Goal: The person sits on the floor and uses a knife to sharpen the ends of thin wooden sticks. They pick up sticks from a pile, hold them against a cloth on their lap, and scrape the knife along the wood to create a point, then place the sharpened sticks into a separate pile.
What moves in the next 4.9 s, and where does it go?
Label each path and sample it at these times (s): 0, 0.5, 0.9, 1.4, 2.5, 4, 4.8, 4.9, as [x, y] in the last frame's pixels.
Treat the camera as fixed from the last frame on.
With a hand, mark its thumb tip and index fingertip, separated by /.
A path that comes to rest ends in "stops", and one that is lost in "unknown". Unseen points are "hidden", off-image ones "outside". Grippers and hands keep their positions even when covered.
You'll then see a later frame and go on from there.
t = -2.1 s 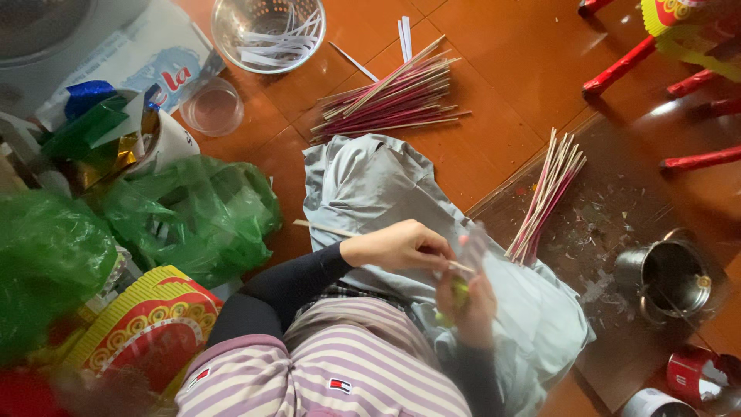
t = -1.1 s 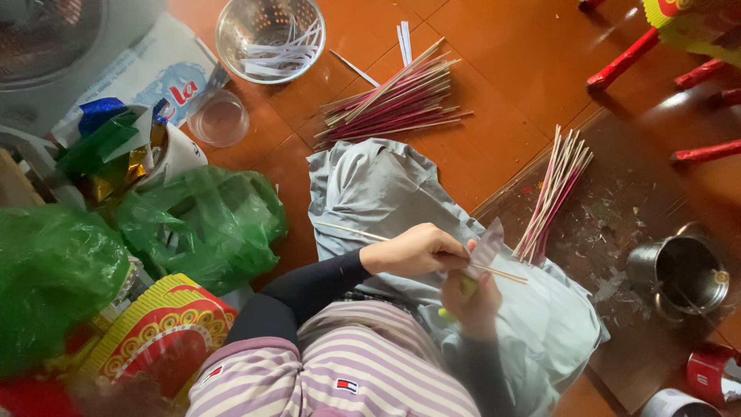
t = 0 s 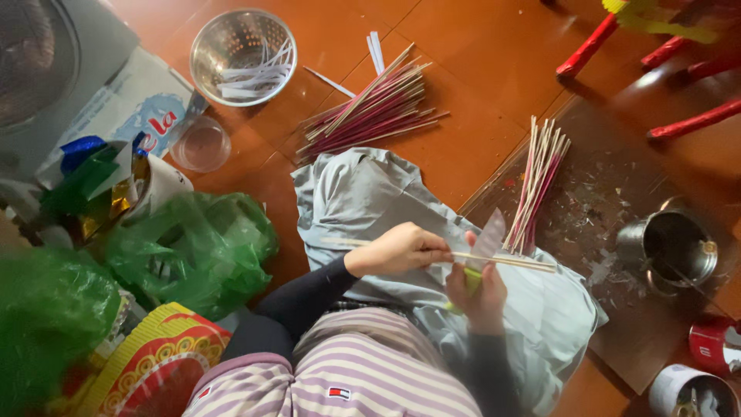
knife with yellow-green handle: [478, 259] [463, 261] [488, 269] [476, 261] [461, 258] stops
thin wooden stick: [446, 255] [451, 257] [467, 262] [481, 260] [512, 263] [541, 256] [567, 262] [568, 264]
right hand: [495, 265]/[472, 241] [467, 262]/[454, 241] [460, 273]/[473, 246] [481, 270]/[466, 243] [471, 259]/[446, 235] [470, 252]/[445, 229] [468, 255]/[447, 231] [470, 258]/[450, 234]

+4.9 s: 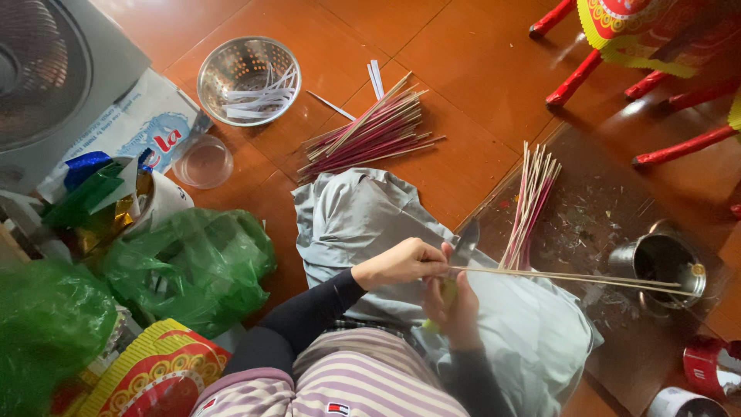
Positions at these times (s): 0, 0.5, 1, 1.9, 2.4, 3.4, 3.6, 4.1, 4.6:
knife with yellow-green handle: [454, 271] [437, 267] [394, 303] [533, 268] [524, 272] [501, 263] stops
thin wooden stick: [559, 276] [559, 266] [608, 270] hidden hidden hidden hidden hidden hidden
left hand: [444, 268]/[440, 273] [438, 249]/[444, 237] [483, 280]/[487, 270] outside outside [407, 134]/[403, 126] [390, 139]/[389, 133] [374, 133]/[374, 132] [371, 130]/[372, 118]
right hand: [465, 269]/[445, 246] [443, 256]/[425, 267] [417, 265]/[402, 266] [527, 262]/[532, 259] [514, 265]/[516, 266] [485, 255]/[494, 245] stops

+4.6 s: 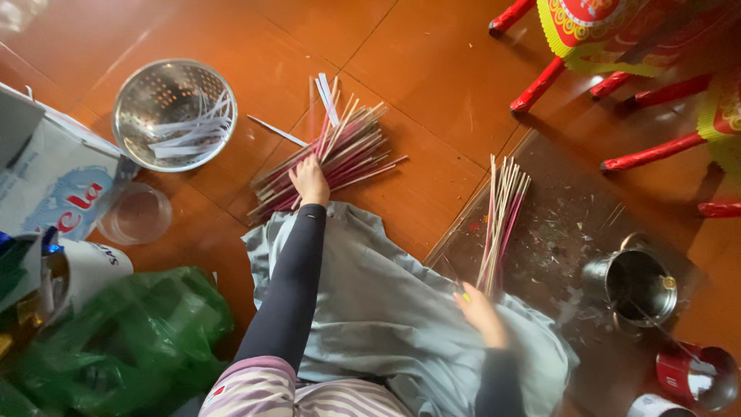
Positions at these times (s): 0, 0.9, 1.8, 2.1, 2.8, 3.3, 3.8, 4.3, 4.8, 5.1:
knife with yellow-green handle: [463, 294] [474, 302] [516, 286] [484, 289] [456, 299] [436, 323] [425, 330] [425, 337] [420, 334] [419, 335]
thin wooden stick: hidden hidden [405, 283] [357, 298] [337, 312] [342, 314] [337, 319] [338, 317] [334, 316] [323, 310]
left hand: [315, 164]/[314, 150] [326, 178]/[331, 179] [370, 292]/[374, 286] [382, 305]/[394, 288] [408, 309]/[410, 300] [408, 308]/[413, 301] [399, 308]/[405, 301] [401, 314]/[408, 309] [399, 313]/[397, 312] [401, 311]/[396, 310]
right hand: [448, 288]/[455, 275] [453, 289]/[465, 270] [500, 278]/[501, 274] [465, 284]/[460, 286] [432, 306]/[429, 301] [456, 328]/[426, 296] [440, 335]/[413, 305] [439, 340]/[410, 309] [438, 332]/[411, 313] [436, 334]/[412, 312]

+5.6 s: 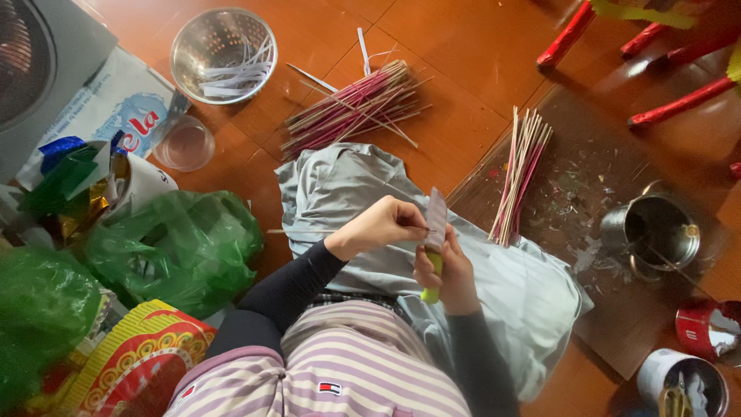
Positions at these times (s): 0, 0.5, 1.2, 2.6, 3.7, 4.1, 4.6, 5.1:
knife with yellow-green handle: [434, 244] [436, 246] [458, 248] [447, 249] [447, 243] [449, 245] [459, 246] [462, 247]
thin wooden stick: [351, 231] [352, 238] [373, 234] [428, 236] [453, 235] [492, 237] [514, 238] [538, 234]
left hand: [422, 237]/[423, 235] [425, 232]/[416, 241] [427, 239]/[429, 241] [435, 238]/[429, 245] [440, 236]/[443, 237] [441, 237]/[444, 239] [440, 237]/[443, 239] [437, 232]/[444, 236]
right hand: [449, 241]/[432, 227] [452, 238]/[428, 217] [475, 243]/[448, 217] [464, 242]/[440, 219] [462, 237]/[432, 227] [469, 243]/[445, 219] [478, 239]/[445, 227] [489, 237]/[462, 210]

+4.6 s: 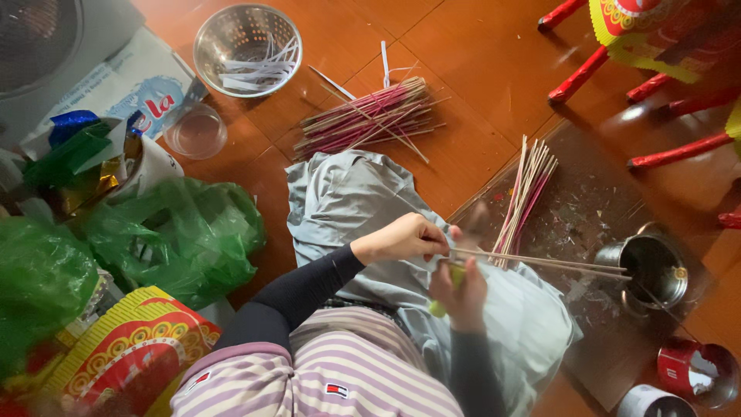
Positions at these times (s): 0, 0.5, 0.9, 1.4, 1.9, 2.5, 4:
knife with yellow-green handle: [460, 261] [463, 262] [456, 255] [461, 254] [461, 257] [425, 275] [445, 262]
thin wooden stick: [515, 258] [538, 257] [549, 257] [558, 256] [571, 255] [529, 231] [440, 153]
left hand: [444, 250]/[446, 252] [442, 245]/[447, 249] [447, 247]/[448, 248] [449, 248]/[451, 249] [442, 249]/[447, 253] [452, 252]/[460, 241] [437, 189]/[439, 188]
right hand: [479, 256]/[447, 241] [490, 255]/[466, 226] [475, 253]/[449, 230] [477, 253]/[452, 229] [479, 253]/[453, 227] [428, 251]/[415, 265] [440, 255]/[424, 246]

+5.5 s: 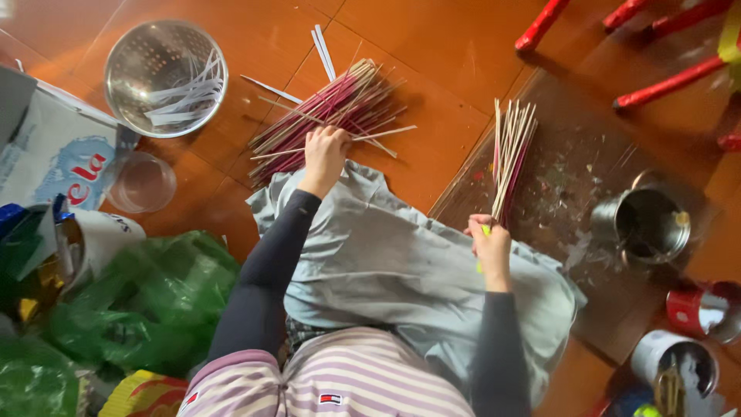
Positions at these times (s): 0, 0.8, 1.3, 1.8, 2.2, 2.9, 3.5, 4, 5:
knife with yellow-green handle: [485, 229] [459, 274] [434, 301] [432, 305] [431, 305] [428, 308] [430, 313] [428, 311] [463, 291]
thin wooden stick: [335, 142] [351, 285] [349, 280] [343, 282] [341, 280] [331, 277] [322, 279] [314, 281] [432, 233]
left hand: [349, 142]/[349, 141] [415, 266]/[420, 267] [405, 278]/[413, 276] [403, 283]/[409, 278] [400, 285]/[408, 278] [406, 297]/[410, 289] [406, 305]/[409, 298] [408, 306]/[408, 297] [424, 227]/[435, 216]
right hand: [472, 219]/[470, 218] [450, 270]/[435, 258] [445, 303]/[418, 281] [446, 311]/[417, 295] [442, 310]/[415, 290] [441, 318]/[423, 294] [446, 321]/[420, 288] [445, 316]/[414, 288] [467, 305]/[466, 272]

